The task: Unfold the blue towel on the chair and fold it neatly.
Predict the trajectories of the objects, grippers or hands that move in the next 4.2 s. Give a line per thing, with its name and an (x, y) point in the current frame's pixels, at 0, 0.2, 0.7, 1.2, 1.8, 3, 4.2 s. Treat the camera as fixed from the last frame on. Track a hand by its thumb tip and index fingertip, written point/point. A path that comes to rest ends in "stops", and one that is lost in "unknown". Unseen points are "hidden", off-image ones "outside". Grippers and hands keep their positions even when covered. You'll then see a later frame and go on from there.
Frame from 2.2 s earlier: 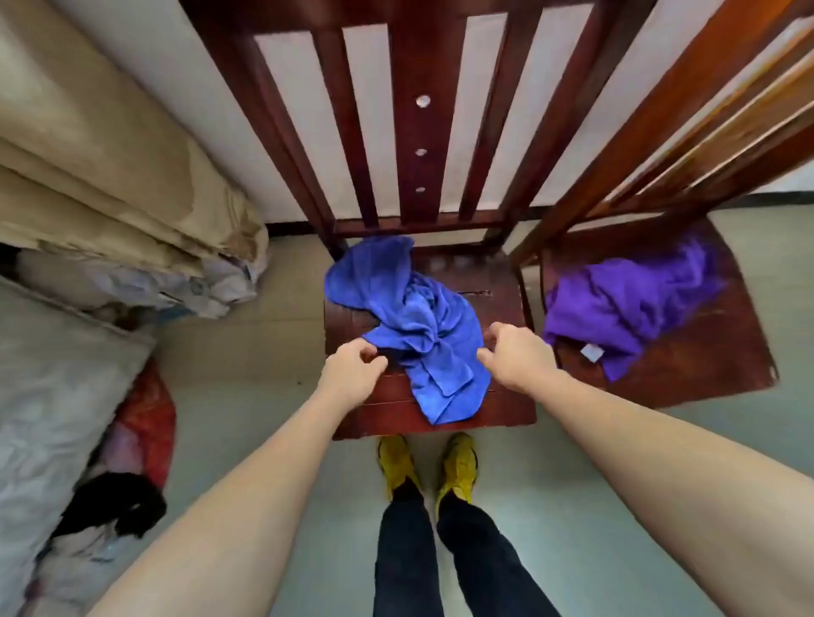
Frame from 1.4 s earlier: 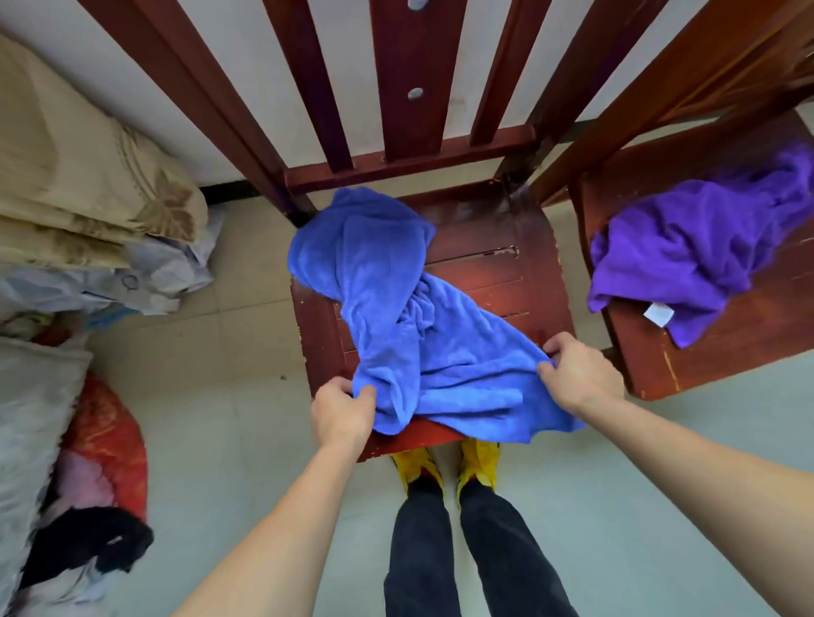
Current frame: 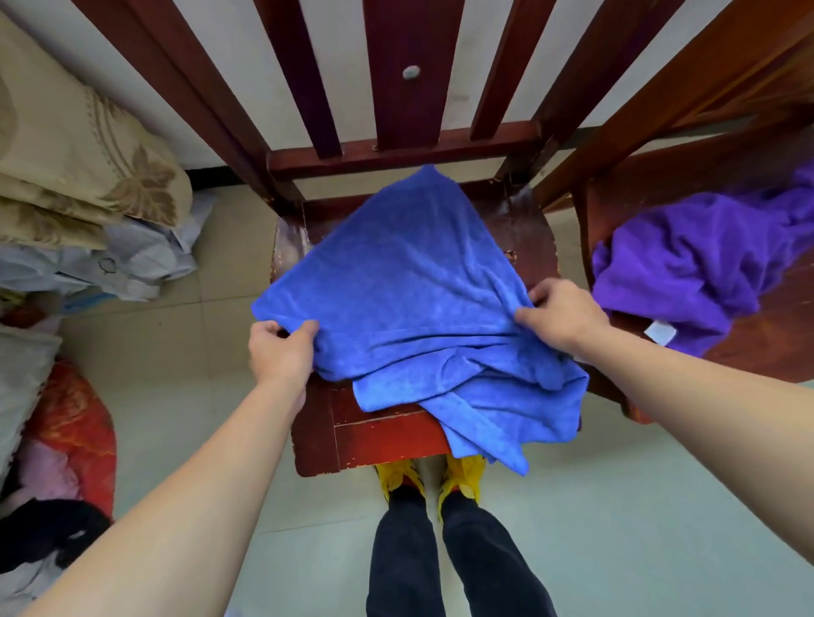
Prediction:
blue towel: (426, 312) (424, 316) (436, 307) (434, 303) (425, 318) (416, 305) (418, 338)
left hand: (318, 319)/(288, 329) (325, 305)/(307, 309) (335, 256)/(322, 238) (344, 298)/(336, 300) (336, 377)/(318, 380) (345, 288)/(297, 231) (303, 410)/(293, 422)
right hand: (515, 312)/(528, 307) (463, 255)/(478, 264) (511, 258)/(523, 263) (505, 269)/(512, 285) (521, 314)/(536, 314) (488, 276)/(502, 220) (553, 381)/(561, 403)

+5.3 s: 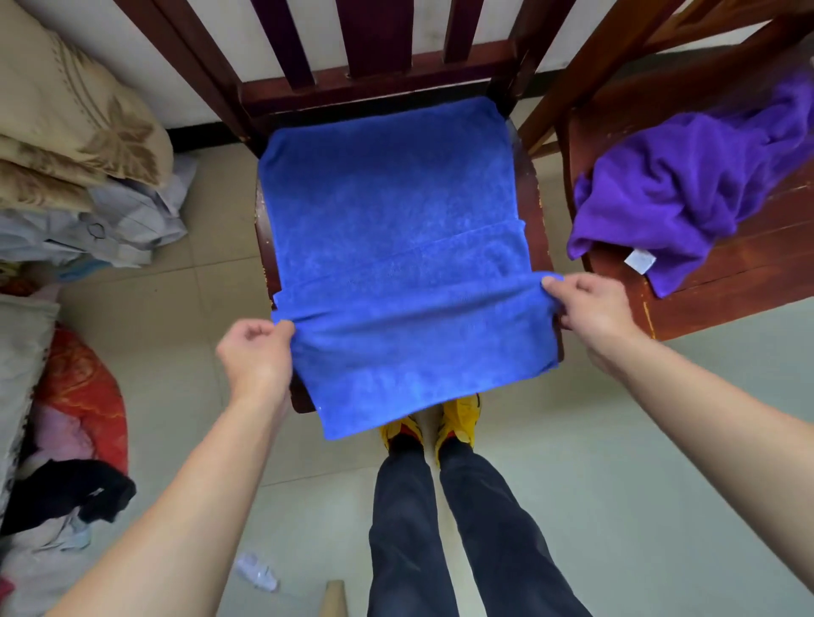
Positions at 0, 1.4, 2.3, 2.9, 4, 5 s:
blue towel: (404, 267) (424, 401) (440, 537) (418, 332) (401, 254) (401, 246)
left hand: (287, 327)/(279, 331) (306, 591)/(307, 574) outside (244, 366)/(226, 325) (255, 164)/(249, 162) (312, 358)/(306, 359)
right hand: (542, 280)/(554, 298) (606, 502)/(612, 534) (640, 594)/(645, 608) (601, 284)/(601, 257) (504, 116)/(506, 121) (531, 307)/(545, 320)

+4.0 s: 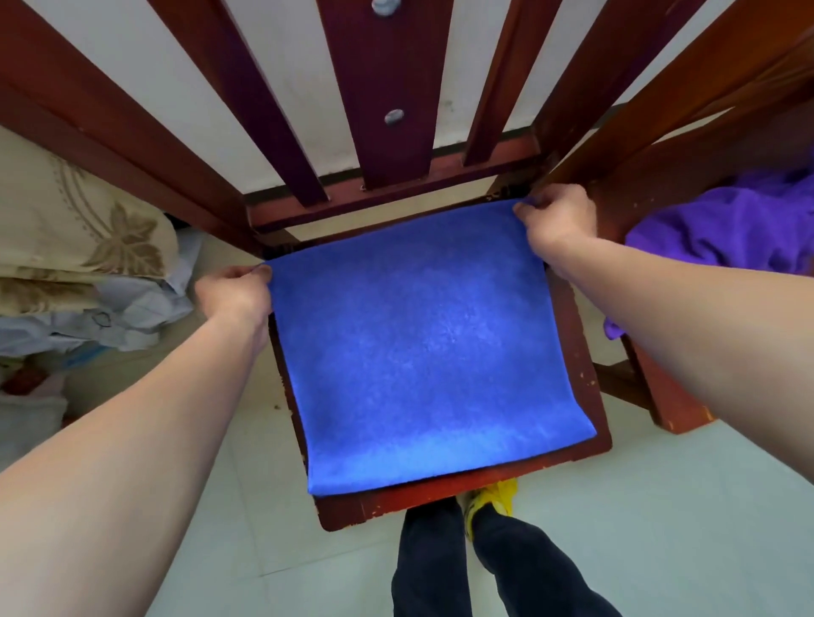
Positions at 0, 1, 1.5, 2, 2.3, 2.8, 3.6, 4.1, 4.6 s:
blue towel: (426, 350) (428, 350) (422, 343) (424, 352) (422, 358) (428, 362) (462, 453) (448, 391) (441, 358)
left hand: (266, 270)/(260, 271) (341, 480)/(334, 482) (332, 432)/(323, 436) (332, 539)/(333, 533) (344, 541)/(333, 545) (357, 537)/(339, 543) outside (279, 384)/(288, 390) (308, 328)/(307, 307)
right hand: (524, 198)/(525, 200) (574, 402)/(594, 420) (552, 366)/(557, 366) (597, 457)/(596, 455) (590, 470)/(596, 470) (579, 468)/(600, 469) (651, 527)/(689, 533) (600, 303)/(598, 310) (542, 277)/(542, 256)

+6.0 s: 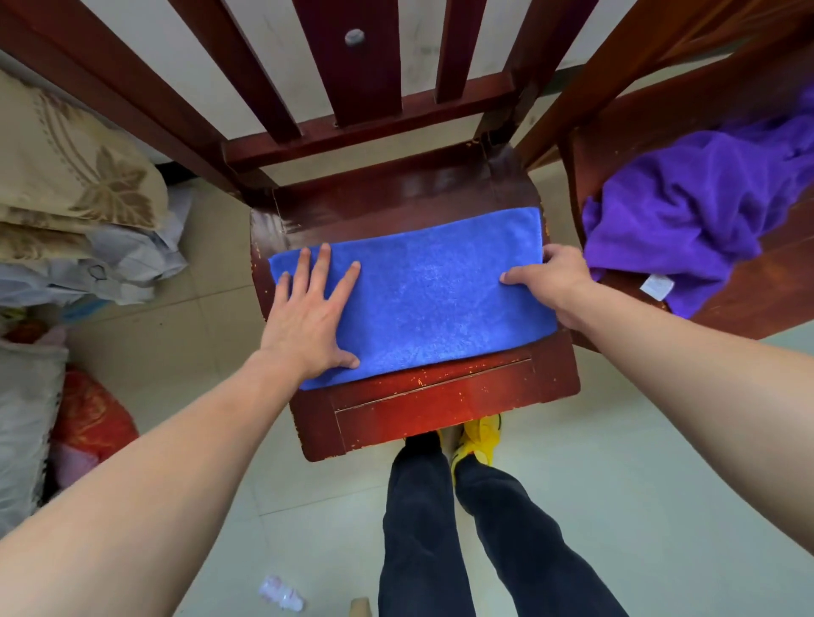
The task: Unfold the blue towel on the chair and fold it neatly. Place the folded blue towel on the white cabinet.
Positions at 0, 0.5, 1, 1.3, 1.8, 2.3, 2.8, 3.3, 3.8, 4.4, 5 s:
blue towel: (417, 295) (386, 297) (359, 303) (356, 309) (357, 304) (358, 307) (416, 292) (384, 326) (377, 332) (378, 327) (525, 392)
left hand: (361, 361)/(351, 257) (284, 322)/(266, 297) (216, 340)/(208, 325) (310, 325)/(307, 285) (344, 368)/(327, 266) (345, 365)/(330, 270) (378, 242)/(392, 270) (336, 306)/(332, 287) (343, 312)/(356, 294) (341, 317)/(362, 260) (433, 397)/(456, 363)
right hand: (499, 275)/(518, 270) (439, 280)/(451, 239) (294, 334)/(301, 287) (397, 256)/(382, 249) (385, 323)/(378, 329) (387, 340)/(414, 315) (463, 311)/(472, 287) (429, 393)/(423, 362) (404, 408)/(398, 391) (391, 381)/(416, 348) (595, 447)/(583, 383)

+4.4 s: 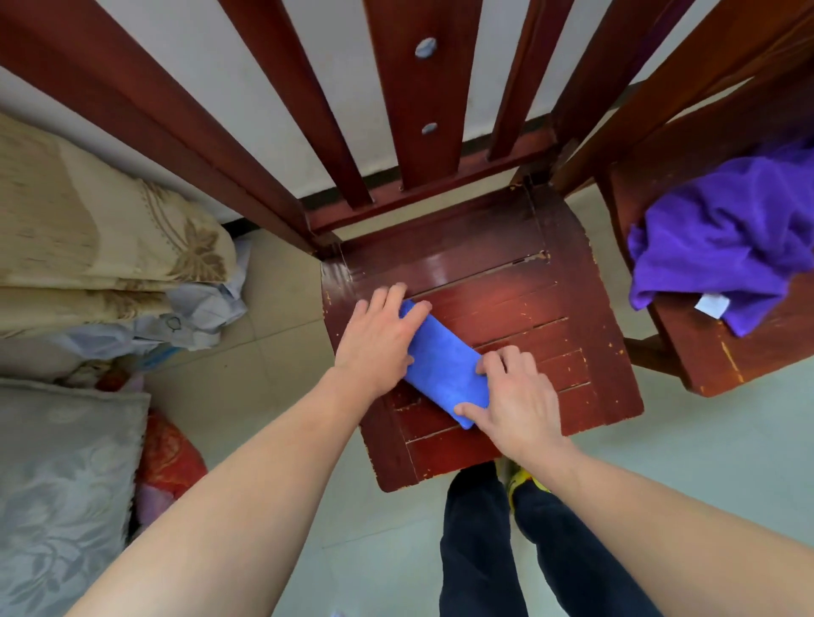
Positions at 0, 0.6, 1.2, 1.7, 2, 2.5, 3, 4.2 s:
blue towel: (443, 361) (687, 471) hidden hidden hidden hidden hidden hidden
left hand: (408, 354)/(424, 301) (517, 427)/(534, 395) unknown
right hand: (459, 411)/(479, 379) (676, 468)/(656, 407) unknown

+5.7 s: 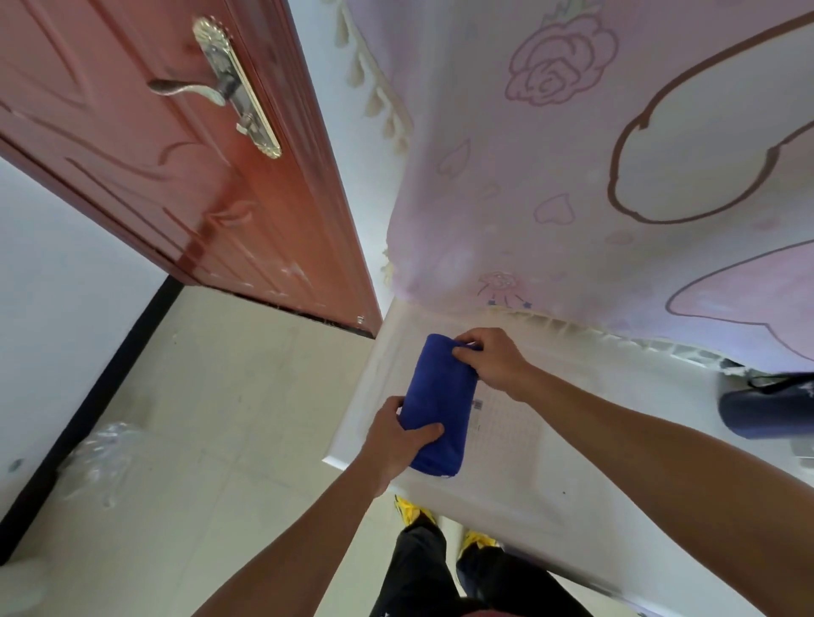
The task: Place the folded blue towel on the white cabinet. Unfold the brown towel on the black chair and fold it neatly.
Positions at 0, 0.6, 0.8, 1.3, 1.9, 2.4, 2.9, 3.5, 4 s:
blue towel: (440, 403) (424, 401) (423, 400) (424, 413) (437, 493) hidden hidden hidden hidden
left hand: (446, 422)/(423, 404) (425, 453)/(420, 447) (424, 463)/(428, 445) (415, 462)/(412, 450) outside unknown
right hand: (458, 348)/(451, 346) (450, 352)/(452, 334) (454, 388)/(434, 359) (462, 361)/(439, 347) outside outside outside unknown

